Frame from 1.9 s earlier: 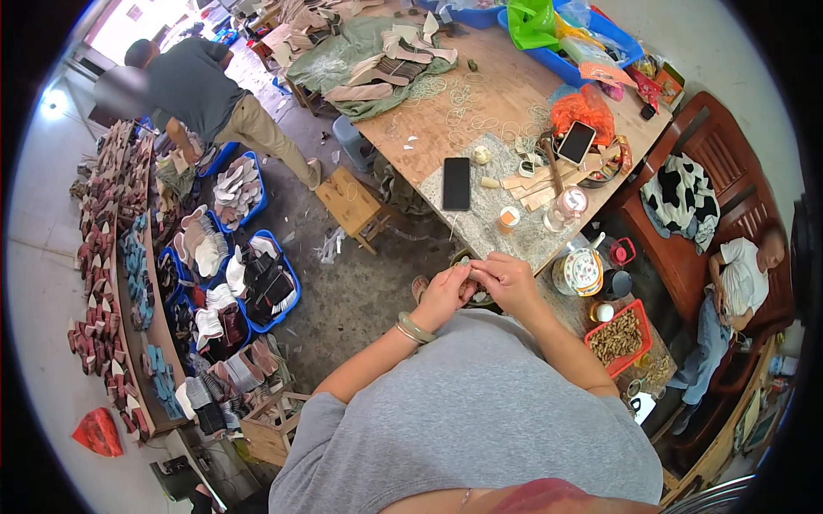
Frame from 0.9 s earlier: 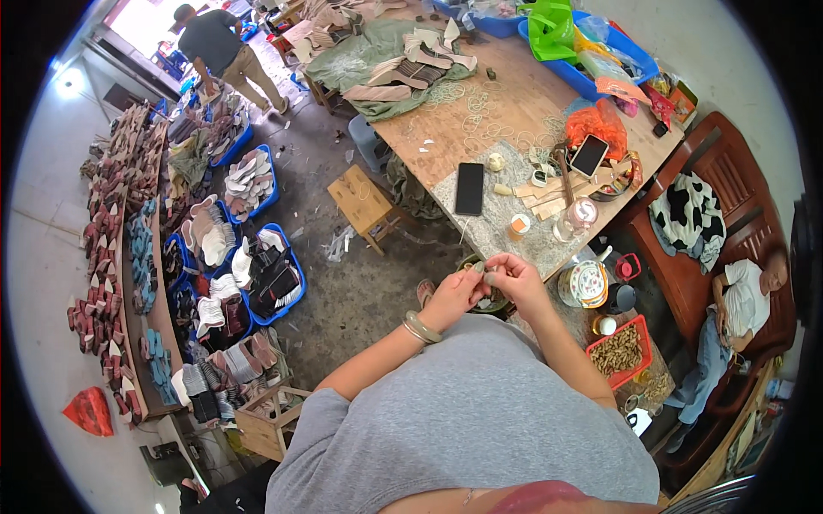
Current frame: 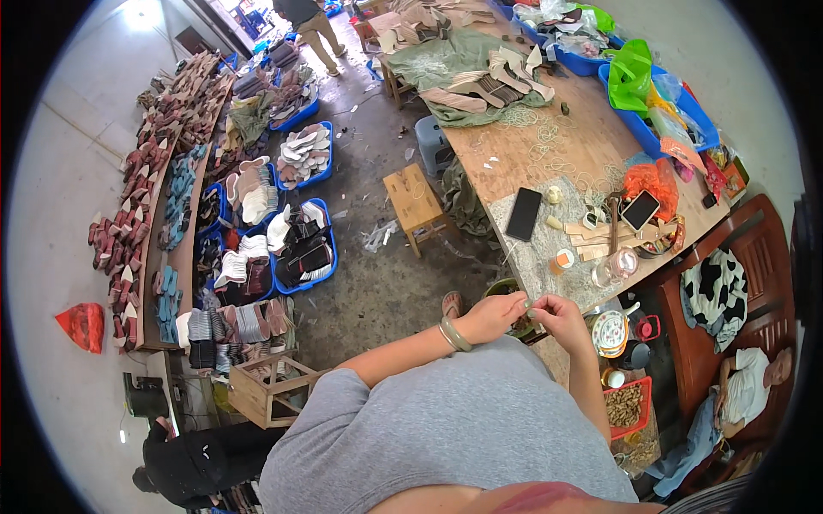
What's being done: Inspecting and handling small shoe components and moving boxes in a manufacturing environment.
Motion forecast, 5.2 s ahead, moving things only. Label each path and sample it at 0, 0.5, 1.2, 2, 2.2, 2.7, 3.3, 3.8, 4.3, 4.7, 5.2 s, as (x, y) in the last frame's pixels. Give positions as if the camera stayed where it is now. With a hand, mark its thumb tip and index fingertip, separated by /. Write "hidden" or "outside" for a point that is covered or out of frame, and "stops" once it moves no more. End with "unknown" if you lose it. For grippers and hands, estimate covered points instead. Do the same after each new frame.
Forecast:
peanut in shell: (530, 307) (549, 279) hidden hidden hidden hidden hidden hidden hidden hidden hidden
left hand: (524, 304)/(518, 311) (517, 288)/(515, 298) (511, 284)/(520, 287) (502, 269)/(517, 280) (497, 268)/(513, 282) (507, 274)/(514, 297) (515, 284)/(518, 298) (504, 284)/(506, 290) (503, 286)/(509, 293) (510, 286)/(514, 293) (514, 284)/(514, 290)
right hand: (533, 312)/(533, 313) (556, 277)/(546, 279) (610, 263)/(545, 265) (529, 290)/(521, 292) (502, 305)/(502, 293) (516, 290)/(509, 284) (529, 286)/(523, 282) (516, 283)/(511, 277) (515, 286)/(508, 279) (524, 283)/(519, 276) (524, 282)/(518, 276)

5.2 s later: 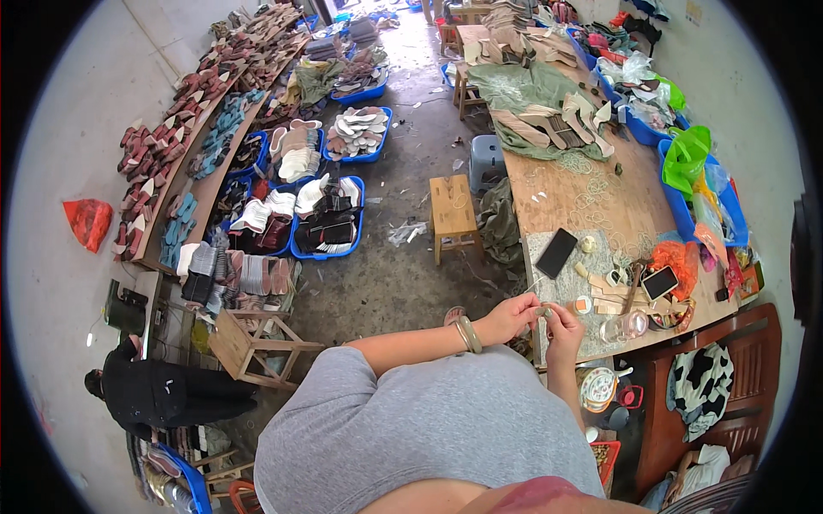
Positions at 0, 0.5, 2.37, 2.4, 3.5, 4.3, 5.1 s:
peanut in shell: (541, 310) (542, 310) (532, 326) (532, 325) (538, 314) (531, 309) (530, 312)
left hand: (540, 310)/(537, 316) (538, 309)/(538, 316) (528, 325)/(526, 340) (528, 324)/(526, 339) (532, 313)/(537, 325) (527, 307)/(527, 308) (525, 315)/(525, 314)
right hand: (548, 311)/(544, 305) (549, 309)/(545, 304) (535, 330)/(536, 325) (535, 329)/(535, 325) (546, 310)/(542, 309) (537, 307)/(535, 306) (535, 310)/(531, 310)

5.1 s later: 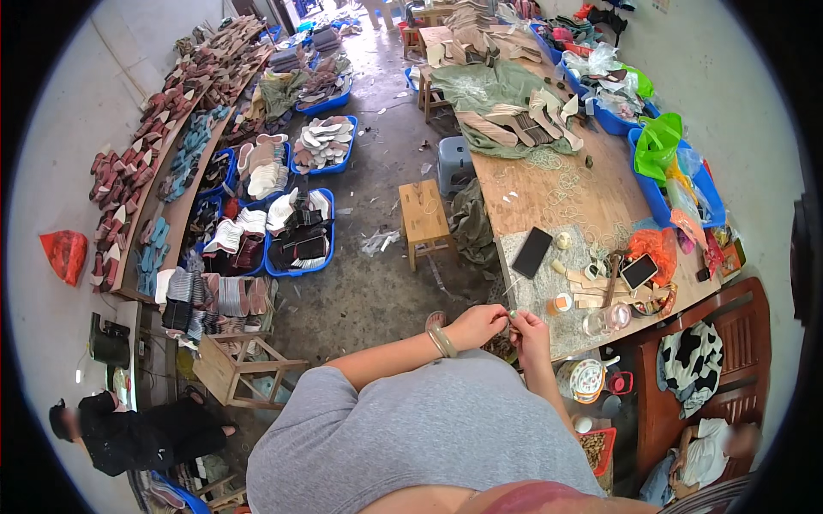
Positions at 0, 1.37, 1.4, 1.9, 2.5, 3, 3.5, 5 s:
peanut in shell: (509, 316) (504, 313) (503, 312) (501, 320) (499, 333) (510, 328) (510, 317) hidden
left hand: (505, 320)/(505, 319) (505, 317)/(504, 321) (505, 317)/(503, 320) (497, 322)/(496, 322) (496, 335)/(495, 331) (506, 329)/(502, 325) (505, 320)/(505, 319) (501, 286)/(500, 281)
right hand: (514, 314)/(510, 314) (511, 320)/(506, 311) (510, 321)/(505, 311) (509, 321)/(507, 317) (508, 325)/(506, 328) (516, 319)/(512, 321) (515, 315)/(514, 311) (541, 305)/(533, 308)

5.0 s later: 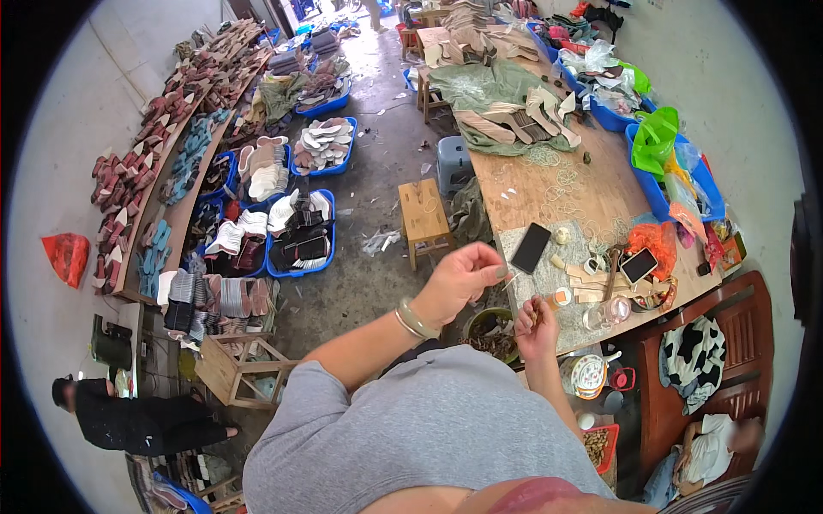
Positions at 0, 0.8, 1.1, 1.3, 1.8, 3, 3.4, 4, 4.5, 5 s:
long peanut in shell: hidden (484, 302) (487, 312) (490, 313) (514, 311) (502, 294) (510, 296) (506, 311) stops
left hand: (499, 275)/(498, 271) (486, 274)/(506, 283) (486, 286)/(505, 293) (488, 290)/(504, 292) (509, 307)/(512, 314) (500, 295)/(503, 306) (510, 297)/(510, 309) (503, 305)/(511, 324) (497, 304)/(504, 322) (503, 305)/(505, 316)
right hand: (541, 298)/(532, 301) (502, 318)/(507, 300) (490, 322)/(497, 298) (491, 323)/(494, 303) (520, 312)/(517, 304) (510, 300)/(503, 292) (515, 300)/(509, 293) (510, 315)/(504, 307) (506, 309)/(500, 305) (514, 303)/(507, 301)

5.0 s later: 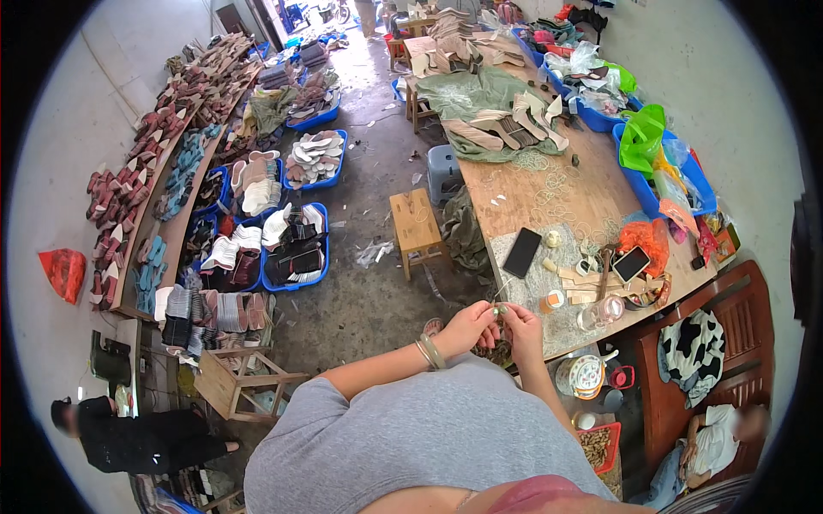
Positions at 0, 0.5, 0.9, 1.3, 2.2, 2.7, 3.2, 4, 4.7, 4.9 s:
long peanut in shell: (498, 310) (499, 309) (500, 306) (515, 263) (581, 442) (609, 425) (643, 400) (503, 327) hidden hidden
left hand: (495, 310)/(497, 321) (493, 310)/(496, 320) (492, 305)/(495, 313) (499, 260)/(503, 270) (508, 280)/(517, 286) (493, 305)/(500, 311) (496, 306)/(503, 313) (489, 328)/(484, 332) (446, 332)/(451, 338) (436, 348)/(449, 338)
right hand: (505, 308)/(499, 306) (507, 306)/(503, 310) (507, 304)/(504, 306) (528, 265)/(523, 268) (615, 444)/(603, 418) (626, 432)/(629, 405) (655, 428)/(659, 380) (521, 313)/(504, 318) (508, 331)/(503, 333) (503, 352)/(499, 354)

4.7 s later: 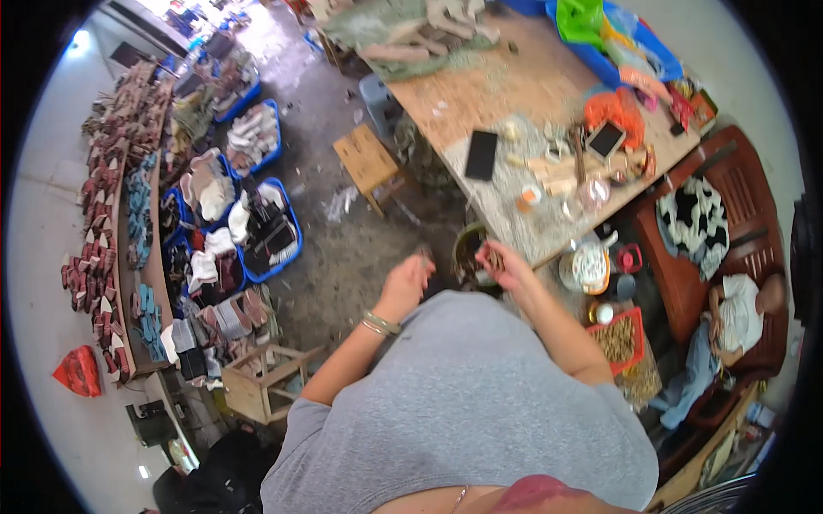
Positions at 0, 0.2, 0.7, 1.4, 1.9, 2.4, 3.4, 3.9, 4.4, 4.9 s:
left hand: (420, 268)/(429, 271) (416, 287)/(426, 272) (400, 301)/(408, 298) (285, 334)/(289, 314) (198, 437)/(185, 414) (174, 484)/(163, 465) (179, 483)/(167, 479) (304, 490)/(303, 491) (346, 475)/(352, 471) (348, 479)/(353, 475)
right hand: (490, 243)/(486, 247) (494, 264)/(491, 269) (485, 264)/(487, 264) (465, 293)/(476, 294) (332, 299)/(339, 295) (306, 334)/(309, 332) (262, 397)/(265, 395) (262, 399)/(263, 393) (267, 422)/(271, 421) (270, 411)/(272, 404)

